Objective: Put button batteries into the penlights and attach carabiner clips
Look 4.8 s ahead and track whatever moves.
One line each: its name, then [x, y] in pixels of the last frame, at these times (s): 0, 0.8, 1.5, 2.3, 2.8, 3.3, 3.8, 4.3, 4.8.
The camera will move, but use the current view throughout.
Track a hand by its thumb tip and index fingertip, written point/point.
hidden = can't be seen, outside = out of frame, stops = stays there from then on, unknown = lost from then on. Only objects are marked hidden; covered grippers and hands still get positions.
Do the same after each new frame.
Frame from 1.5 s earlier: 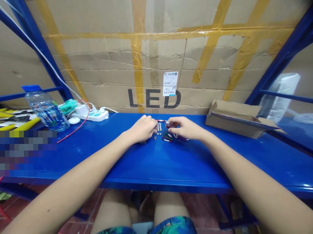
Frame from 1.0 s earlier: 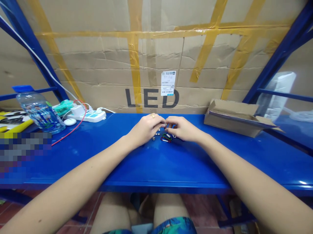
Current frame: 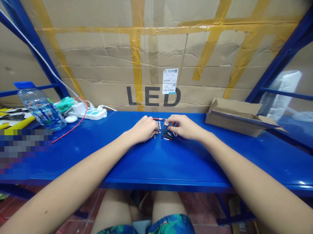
red penlight: [167, 124] [167, 124] [166, 125] [166, 124] [157, 115] [156, 116] [158, 123] [162, 123] [162, 124]
silver penlight end cap: [155, 136] [155, 136] [155, 136] [155, 136] [155, 136] [167, 118] [164, 121] [164, 122] [165, 124]
left hand: [157, 131]/[156, 135] [163, 124]/[166, 125] [159, 131]/[159, 135] [165, 123]/[166, 125] [158, 114]/[159, 113] [160, 116]/[163, 115] [165, 124]/[164, 124] [162, 122]/[161, 127] [164, 126]/[164, 128]
right hand: [170, 128]/[165, 127] [168, 129]/[165, 130] [170, 129]/[165, 129] [168, 128]/[165, 129] [160, 133]/[159, 132] [169, 117]/[170, 119] [167, 120]/[167, 121] [166, 124]/[169, 130] [165, 126]/[171, 131]

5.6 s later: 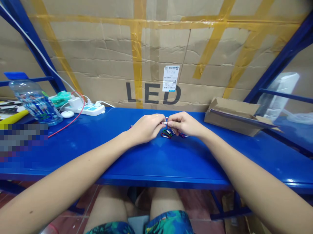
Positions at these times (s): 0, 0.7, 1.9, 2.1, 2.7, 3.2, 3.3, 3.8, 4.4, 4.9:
red penlight: [163, 123] [164, 123] [165, 121] [165, 123] [163, 117] [154, 113] [155, 113] [159, 116] stops
red carabiner clip: [166, 136] [166, 136] [166, 136] [166, 136] [166, 136] [163, 135] [163, 135] [166, 120] [165, 118] [166, 117]
left hand: [164, 124]/[164, 126] [164, 124]/[165, 125] [165, 122]/[165, 125] [165, 124]/[163, 126] [163, 118]/[161, 119] [156, 113]/[155, 115] [156, 113]/[155, 116] [163, 121]/[164, 120] [161, 117]/[159, 120] [163, 120]/[162, 115]
right hand: [167, 124]/[173, 130] [168, 123]/[174, 129] [168, 123]/[174, 128] [168, 123]/[173, 129] [167, 117]/[170, 126] [167, 137]/[165, 139] [167, 138]/[164, 139] [168, 122]/[169, 126] [165, 116]/[170, 118] [168, 116]/[171, 119]

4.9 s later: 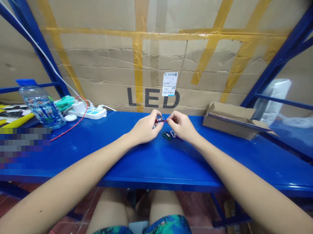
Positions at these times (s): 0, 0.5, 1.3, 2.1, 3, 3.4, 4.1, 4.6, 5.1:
red penlight: [157, 122] [161, 121] [156, 115] [164, 124] stops
left hand: [162, 124]/[162, 119] [162, 123]/[162, 123] [156, 118]/[157, 116] [141, 98]/[158, 107] [140, 98]/[159, 110] stops
right hand: [168, 120]/[170, 123] [166, 120]/[166, 125] [169, 116]/[169, 116] [166, 124]/[167, 130] [167, 123]/[168, 129] [167, 123]/[170, 128] [168, 125]/[173, 127] [170, 124]/[170, 128] [171, 123]/[169, 127]

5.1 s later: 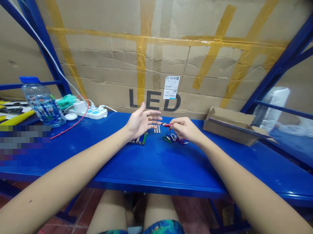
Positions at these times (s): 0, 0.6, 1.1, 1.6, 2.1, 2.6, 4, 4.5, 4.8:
red penlight: [167, 125] [170, 122] [169, 124] [168, 124] [166, 117] [156, 119] stops
left hand: [145, 101]/[161, 114] [146, 102]/[162, 113] [145, 102]/[161, 113] [145, 101]/[161, 112] [136, 96]/[152, 107] [141, 111]/[141, 115] [139, 118]/[141, 121] stops
right hand: [172, 126]/[171, 130] [173, 123]/[174, 128] [173, 124]/[173, 129] [172, 124]/[172, 130] [167, 118]/[167, 122] [157, 120]/[156, 121] stops

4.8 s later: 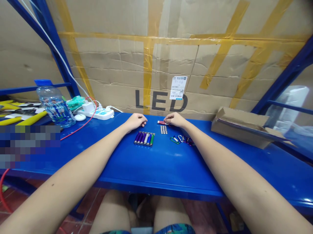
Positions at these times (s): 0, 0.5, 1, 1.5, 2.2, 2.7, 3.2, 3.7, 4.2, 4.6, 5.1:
green penlight: [152, 139] [152, 139] [152, 139] [152, 139] [152, 137] [178, 124] [176, 125] [176, 127] [175, 126] stops
silver penlight end cap: [154, 134] [154, 134] [154, 134] hidden hidden [158, 135] [160, 137] [161, 140] stops
left hand: [145, 119]/[147, 122] [145, 119]/[147, 122] [146, 120]/[148, 122] [154, 130]/[154, 132] [154, 132]/[155, 134] [160, 134]/[157, 136] [164, 130]/[166, 134] [162, 130]/[160, 134] [161, 132]/[162, 135] [161, 133]/[161, 136] [163, 127]/[162, 128]
right hand: [165, 122]/[164, 122] [163, 123]/[162, 123] [163, 123]/[162, 122] [156, 133]/[154, 136] [154, 141]/[158, 142] [178, 128]/[176, 122] [177, 125]/[177, 125] [176, 126]/[177, 127] [175, 127]/[176, 127] [174, 130]/[173, 130] [173, 128]/[170, 127]

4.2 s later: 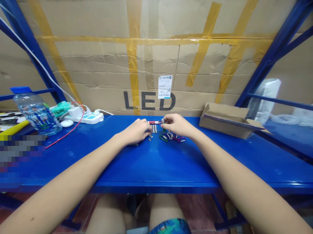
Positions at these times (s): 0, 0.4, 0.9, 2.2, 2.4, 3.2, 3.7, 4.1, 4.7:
left hand: [149, 132]/[151, 135] [150, 132]/[151, 135] [151, 127]/[150, 128] [156, 125]/[156, 126] [156, 123]/[155, 125] [153, 122]/[155, 123] [150, 135]/[150, 138] [152, 126]/[153, 127] [154, 123]/[157, 123]
right hand: [162, 126]/[163, 126] [160, 128]/[160, 128] [160, 127]/[156, 126] [156, 128]/[155, 129] [157, 128]/[156, 129] [161, 126]/[157, 127] [162, 127]/[156, 128] [163, 126]/[158, 127] [162, 127]/[156, 125]

